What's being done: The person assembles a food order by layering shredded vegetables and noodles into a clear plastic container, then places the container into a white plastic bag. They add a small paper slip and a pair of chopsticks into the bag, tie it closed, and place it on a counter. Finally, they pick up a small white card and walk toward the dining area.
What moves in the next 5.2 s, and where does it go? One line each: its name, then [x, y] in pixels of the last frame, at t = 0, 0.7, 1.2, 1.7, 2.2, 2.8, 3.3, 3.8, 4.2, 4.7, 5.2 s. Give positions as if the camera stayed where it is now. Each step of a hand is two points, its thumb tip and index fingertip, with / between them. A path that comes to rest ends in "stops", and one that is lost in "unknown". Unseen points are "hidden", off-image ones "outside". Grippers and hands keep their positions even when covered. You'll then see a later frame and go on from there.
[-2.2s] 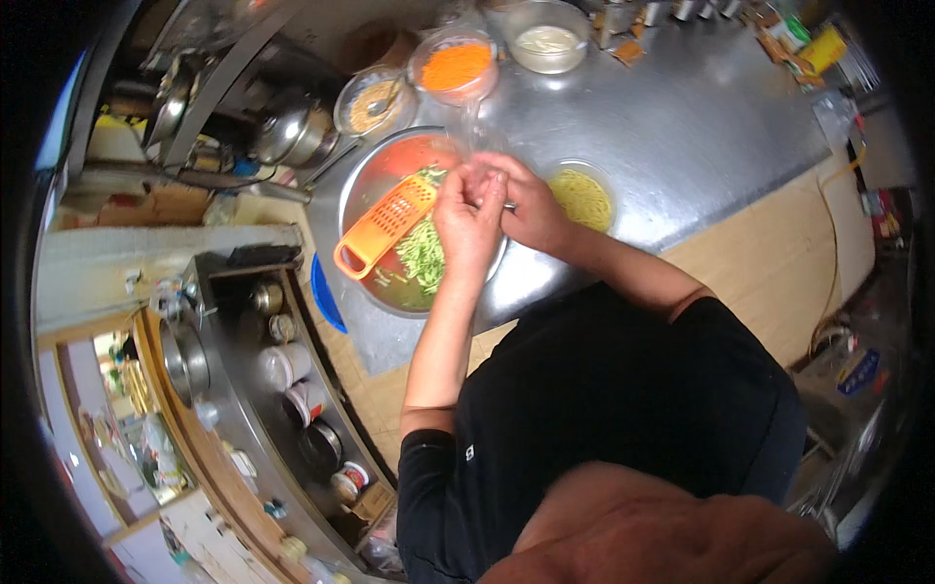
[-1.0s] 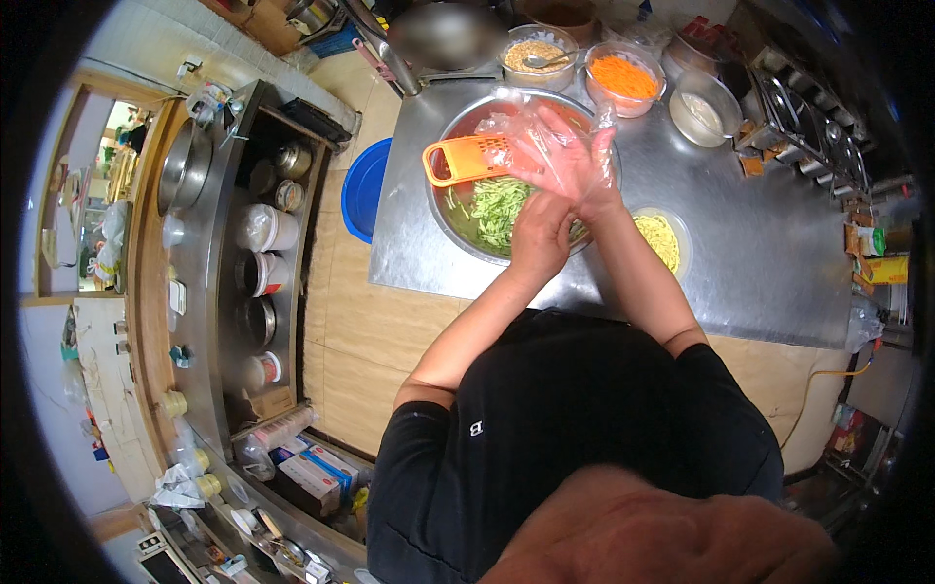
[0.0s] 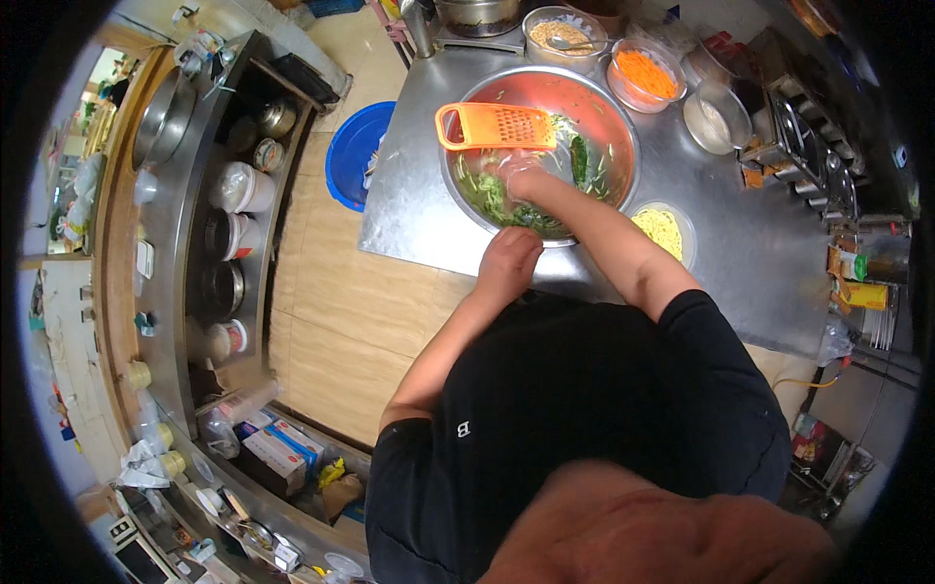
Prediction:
clear plastic bowl of yellow noodles: [662, 235] [662, 235] [662, 235] [662, 235] [662, 235] [662, 235] [662, 235] [662, 235] [662, 235] [663, 240] [672, 206]
handful of shredded cucumber: [497, 193] [522, 195] [602, 170] [651, 232] [659, 191] stops
left hand: [539, 249]/[538, 246] [531, 257]/[530, 253] [522, 257]/[523, 253] [521, 252]/[521, 249] [522, 254]/[523, 250] [521, 255]/[522, 251] [526, 250]/[526, 247] [553, 286]/[559, 280] [605, 262]/[601, 266] [593, 265]/[592, 273] [614, 245]/[616, 251]
right hand: [512, 202]/[486, 167] [528, 217]/[517, 193] [606, 178]/[595, 147] [667, 235]/[656, 219] [568, 190]/[560, 177] [574, 200]/[564, 182] [658, 226]/[650, 207] [684, 242]/[682, 222] [703, 165]/[703, 158] [614, 67]/[613, 65] [632, 75]/[625, 71]

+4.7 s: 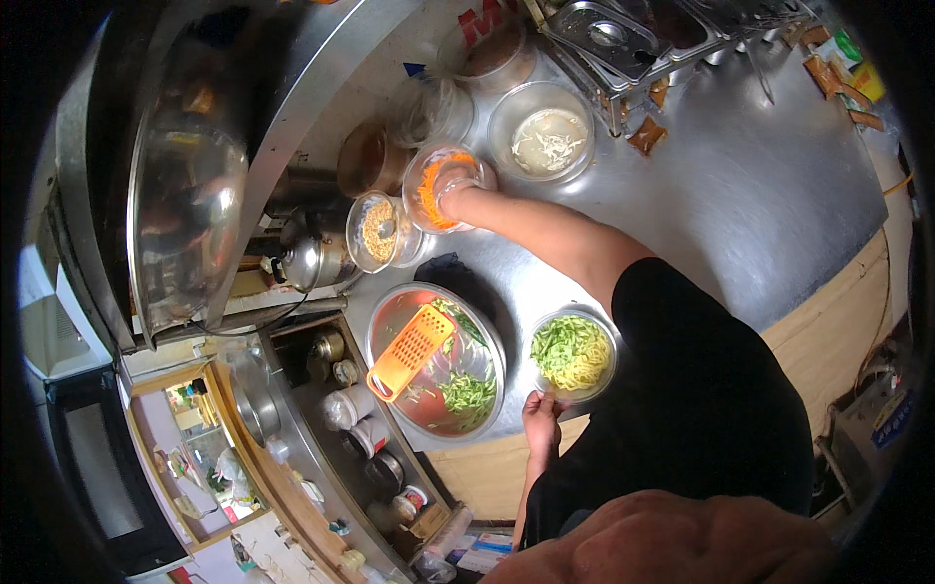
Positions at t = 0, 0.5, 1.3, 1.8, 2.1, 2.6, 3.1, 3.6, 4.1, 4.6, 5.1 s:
clear plastic bowl of yellow noodles: [573, 353] [557, 322] [555, 321] [555, 319] [556, 313] [557, 315] [559, 315] [556, 314] [561, 316] stops
left hand: [549, 389]/[549, 399] [551, 366]/[555, 371] [547, 363]/[555, 363] [576, 361]/[560, 361] [576, 356]/[563, 363] [577, 362]/[566, 364] [574, 361]/[563, 357] [578, 364]/[564, 363] [570, 361]/[563, 370] [571, 362]/[565, 369] [560, 373]/[558, 375]
right hand: [435, 194]/[438, 184] [453, 182]/[449, 178] [519, 308]/[511, 300] [575, 335]/[557, 334] [563, 344]/[540, 349] [441, 184]/[438, 173] [453, 188]/[445, 182] [567, 340]/[549, 337] [524, 249]/[529, 237] [517, 242]/[520, 244] [574, 178]/[580, 190]

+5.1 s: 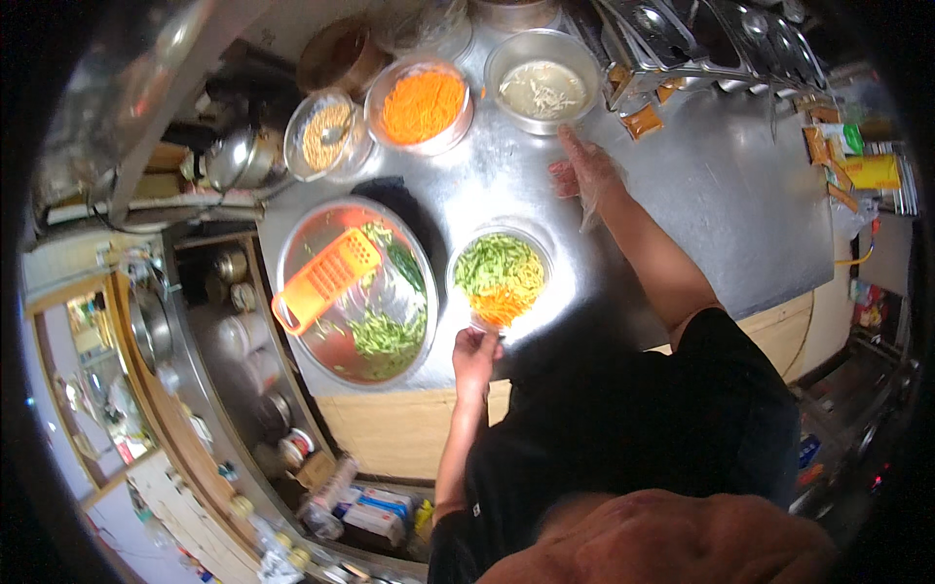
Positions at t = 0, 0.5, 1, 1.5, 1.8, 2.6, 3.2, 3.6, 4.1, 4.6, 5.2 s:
clear plastic tub of white shreds: [544, 83] [530, 133] [525, 213] [544, 237] [546, 239] [376, 243] [553, 249] [640, 242] [655, 230] stops
clear plastic bag of white shreds: hidden hidden hidden hidden hidden hidden hidden hidden hidden [667, 259] [642, 247]
stainless steel fridge door: hidden hidden hidden hidden hidden hidden hidden [664, 326] [714, 276] [719, 319] [696, 318]
left hand: [490, 330]/[486, 332] [476, 294]/[448, 265] [494, 262]/[449, 213] [510, 281]/[461, 222] [505, 272]/[453, 223] [349, 289]/[330, 266] [498, 283]/[503, 253] [602, 244]/[607, 231] [631, 355]/[627, 358] [640, 303]/[640, 298] [645, 227]/[643, 220]
right hand: [558, 133]/[556, 148] [571, 164]/[561, 151] [540, 220]/[539, 177] [535, 258]/[516, 254] [540, 237]/[535, 212] [528, 279]/[512, 267] [656, 283]/[645, 278] [695, 360]/[683, 363] [649, 302]/[661, 285] [680, 370]/[697, 365] [667, 380]/[672, 373]

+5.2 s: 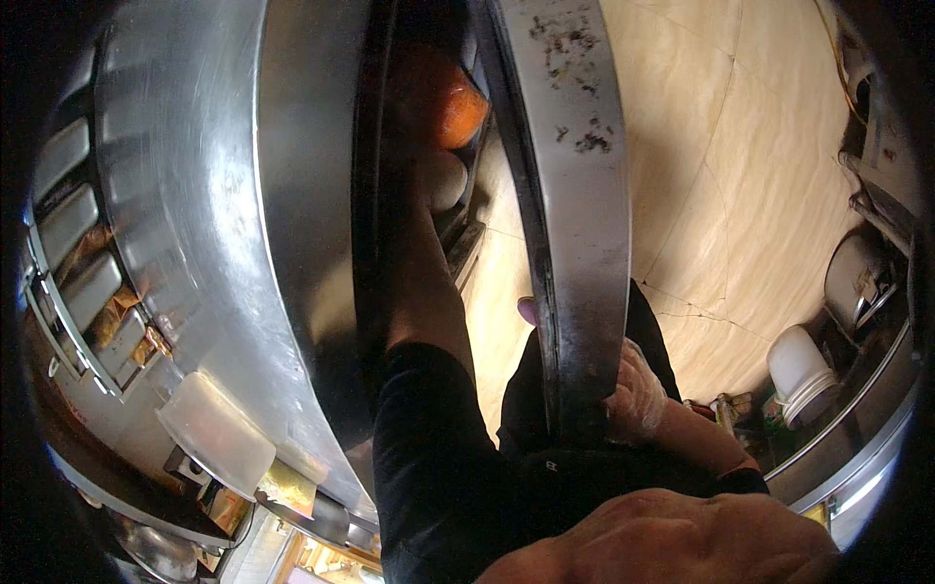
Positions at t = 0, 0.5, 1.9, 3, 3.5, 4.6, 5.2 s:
clear plastic bag of white shreds: [443, 180] [530, 250] outside [125, 421] [137, 379] [104, 466] [115, 446]
stainless steel fridge door: [574, 190] [584, 146] hidden hidden hidden hidden hidden
left hand: [422, 153]/[415, 150] [493, 256]/[490, 249] [196, 555]/[175, 576] [113, 363]/[108, 354] [150, 354]/[137, 342] [143, 538]/[95, 493] [153, 483]/[128, 440]
right hand: [581, 393]/[576, 379] [579, 375]/[561, 371] [288, 495]/[235, 415] [91, 332]/[83, 312] [136, 291]/[126, 289] [175, 327]/[137, 304] [117, 313]/[96, 303]

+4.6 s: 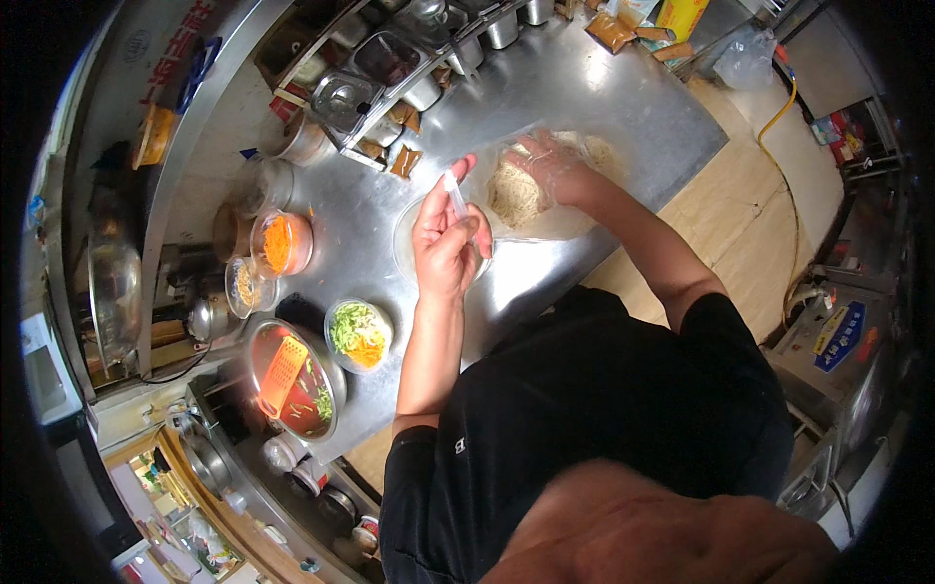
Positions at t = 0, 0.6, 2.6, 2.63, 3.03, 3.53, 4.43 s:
left hand: [472, 223]/[460, 162] [443, 217]/[429, 180] [483, 227]/[491, 215] [476, 224]/[483, 213] [451, 217]/[459, 207] [471, 219]/[477, 212] [549, 271]/[549, 261]
right hand: [548, 191]/[519, 158] [567, 168]/[547, 145] [552, 187]/[535, 160] [549, 186]/[532, 159] [565, 164]/[545, 139] [568, 153]/[553, 127] [450, 191]/[440, 183]

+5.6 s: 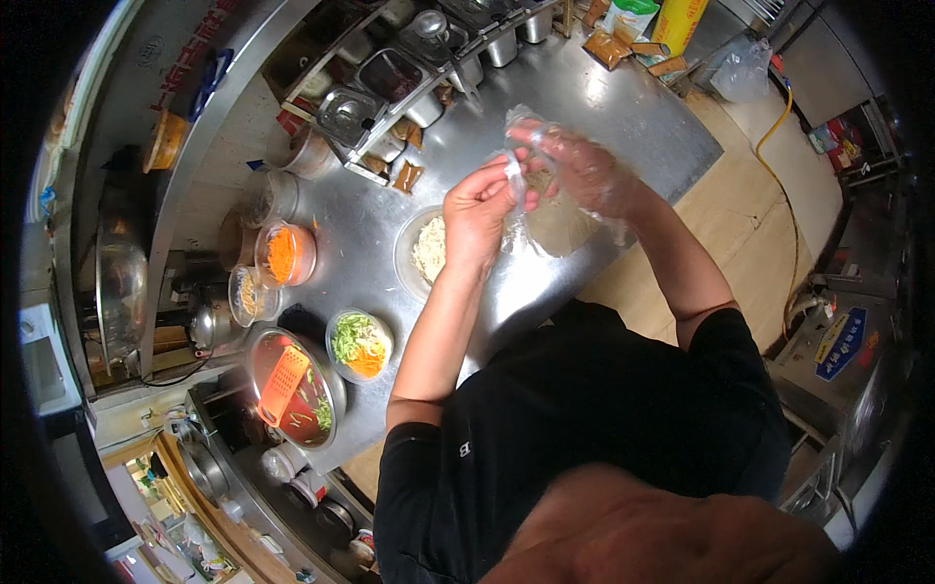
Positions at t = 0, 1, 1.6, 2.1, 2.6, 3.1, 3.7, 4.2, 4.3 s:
clear plastic bag of white shreds: [558, 204] [562, 204] [577, 194] [562, 230] [506, 386] [546, 363] [549, 249] hidden hidden
stainless steel fridge door: hidden hidden hidden [625, 243] [613, 244] [632, 275] [629, 271] [619, 270] hidden
left hand: [517, 183]/[519, 167] [538, 206]/[556, 190] [552, 239]/[549, 162] [502, 218]/[505, 218] [465, 397]/[466, 398] [530, 360]/[527, 352] [558, 263]/[550, 261] [532, 374]/[530, 376] [520, 415]/[511, 417]
right hand: [540, 169]/[516, 137] [587, 187]/[567, 162] [682, 176]/[673, 170] [640, 267]/[635, 265] [539, 314]/[552, 283] [595, 358]/[611, 336] [607, 376]/[611, 353] [564, 346]/[581, 314] [548, 330]/[566, 295]

